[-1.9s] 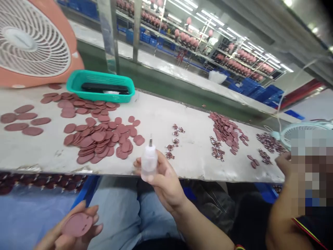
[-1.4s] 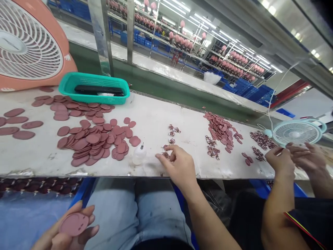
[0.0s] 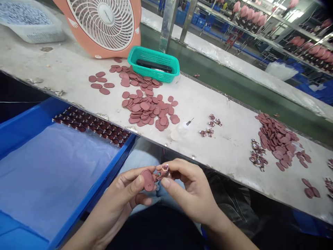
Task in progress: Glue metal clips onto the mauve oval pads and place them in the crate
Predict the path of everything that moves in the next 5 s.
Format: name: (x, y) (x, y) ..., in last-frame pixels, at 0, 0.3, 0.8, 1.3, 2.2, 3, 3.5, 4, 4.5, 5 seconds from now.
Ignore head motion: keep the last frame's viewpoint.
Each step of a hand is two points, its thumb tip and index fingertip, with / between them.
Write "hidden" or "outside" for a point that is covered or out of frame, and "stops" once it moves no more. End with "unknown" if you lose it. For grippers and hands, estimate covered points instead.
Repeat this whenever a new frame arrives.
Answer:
mauve oval pad: (148, 181) (148, 185) (149, 183) (149, 183) (146, 181) (145, 182) (147, 186) (144, 181) (143, 176) (139, 174)
shiny metal clip: (163, 172) (160, 178) (157, 183) (156, 182) (152, 183) (152, 192) (155, 203) (150, 190) (146, 181) (141, 172)
left hand: (148, 174)/(154, 180) (149, 176)/(157, 179) (151, 175)/(158, 176) (151, 174)/(158, 178) (148, 174)/(153, 173) (150, 179)/(153, 176) (150, 187)/(152, 181) (148, 178)/(151, 176) (143, 171)/(149, 172) (136, 169)/(140, 172)
right hand: (163, 181)/(156, 174) (162, 183)/(152, 171) (161, 189)/(150, 184) (160, 187)/(149, 183) (157, 187)/(148, 185) (157, 190)/(148, 190) (160, 195)/(149, 191) (156, 186)/(143, 184) (150, 187)/(143, 171) (146, 180)/(139, 168)

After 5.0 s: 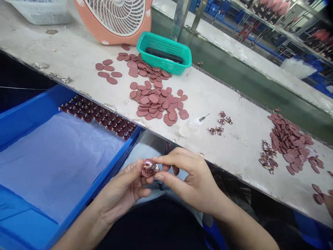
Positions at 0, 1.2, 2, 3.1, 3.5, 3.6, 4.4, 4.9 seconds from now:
translucent glue bottle with needle tip: (191, 126) (191, 126) (191, 126) (199, 138) (177, 153) (175, 157) (179, 161) (202, 166)
mauve oval pad: (148, 169) (89, 122) hidden hidden hidden hidden hidden hidden
shiny metal clip: (151, 167) (86, 121) hidden hidden hidden hidden hidden hidden
mauve oval pad: hidden hidden hidden (143, 129) (157, 171) (154, 178) (158, 175) (141, 157)
left hand: (146, 164)/(148, 167) (90, 122)/(90, 124) (91, 122)/(87, 119) (139, 133)/(143, 132) (154, 161)/(156, 171) (155, 165)/(158, 172) (169, 185)/(159, 162) (139, 155)/(144, 148)
right hand: (156, 176)/(150, 163) (132, 158)/(126, 151) (147, 153)/(142, 150) (184, 137)/(187, 133) (159, 169)/(165, 154) (158, 177)/(163, 160) (163, 170)/(165, 155) (197, 172)/(199, 154)

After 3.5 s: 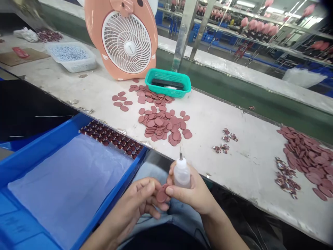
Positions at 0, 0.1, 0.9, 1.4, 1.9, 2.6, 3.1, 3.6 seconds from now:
translucent glue bottle with needle tip: (182, 176) (179, 179) (184, 184) (207, 189) (214, 218) (212, 213) (209, 210) (211, 207)
mauve oval pad: (163, 194) (161, 201) (164, 198) (148, 180) (156, 187) stops
left hand: (160, 183)/(162, 194) (161, 188)/(164, 195) (174, 209)/(164, 185) (146, 178)/(151, 169) (154, 189)/(157, 174) (153, 189)/(156, 175) (154, 191)/(156, 176) (157, 192)/(157, 176)
right hand: (165, 192)/(170, 176) (163, 201)/(168, 182) (168, 193)/(171, 176) (202, 195)/(203, 176) outside/(205, 196) (208, 237)/(201, 191) (206, 228)/(199, 192) (203, 221)/(203, 189)

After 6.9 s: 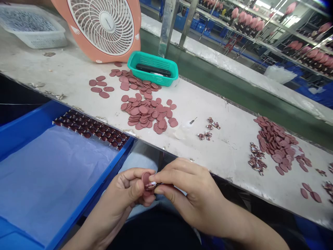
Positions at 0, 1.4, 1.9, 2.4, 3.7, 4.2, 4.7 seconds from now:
mauve oval pad: (147, 181) (147, 181) (138, 176) (131, 170) (86, 138) stops
shiny metal clip: (151, 185) (149, 188) (141, 176) (132, 172) (82, 138) (82, 140) (108, 153)
left hand: (146, 182)/(154, 177) (144, 182)/(152, 178) (131, 170)/(146, 170) (119, 163)/(141, 158) (88, 138)/(85, 140) (86, 140)/(83, 143) (107, 164)/(109, 155)
right hand: (158, 188)/(149, 182) (154, 189)/(151, 198) (146, 186)/(142, 171) (134, 175)/(129, 169) (129, 166)/(124, 162) (130, 164)/(125, 160) (107, 150)/(105, 156)

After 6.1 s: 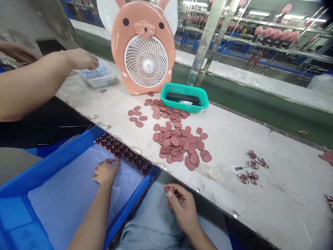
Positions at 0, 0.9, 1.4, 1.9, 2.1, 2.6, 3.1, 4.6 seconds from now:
mauve oval pad: (117, 159) (170, 225) (180, 247) outside outside outside hidden outside
shiny metal clip: (171, 190) (170, 191) (175, 206) outside outside outside (181, 243) outside
left hand: (116, 163)/(110, 161) (176, 235)/(178, 223) outside/(187, 248) outside outside outside outside outside
right hand: (168, 190)/(163, 187) (171, 192)/(162, 188) (174, 211)/(166, 200) outside outside outside outside/(175, 243) outside

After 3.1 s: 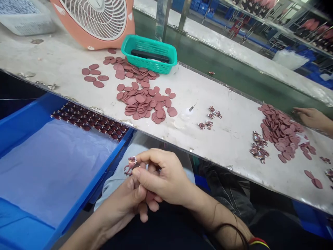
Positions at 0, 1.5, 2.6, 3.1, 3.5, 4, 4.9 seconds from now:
mauve oval pad: hidden (145, 187) (145, 185) (147, 184) (149, 182) (146, 182) (142, 180)
shiny metal clip: (132, 165) (151, 186) (145, 190) (148, 188) (150, 187) (148, 186) (143, 181)
left hand: (150, 185)/(159, 190) (142, 185)/(150, 186) (141, 184)/(148, 184) (144, 182)/(149, 184) (145, 179)/(150, 182) (141, 179)/(149, 182) (141, 180)/(146, 177)
right hand: (132, 172)/(128, 167) (153, 194)/(145, 188) (149, 195)/(142, 191) (150, 192)/(145, 189) (150, 191)/(144, 188) (147, 193)/(142, 187) (145, 184)/(142, 183)

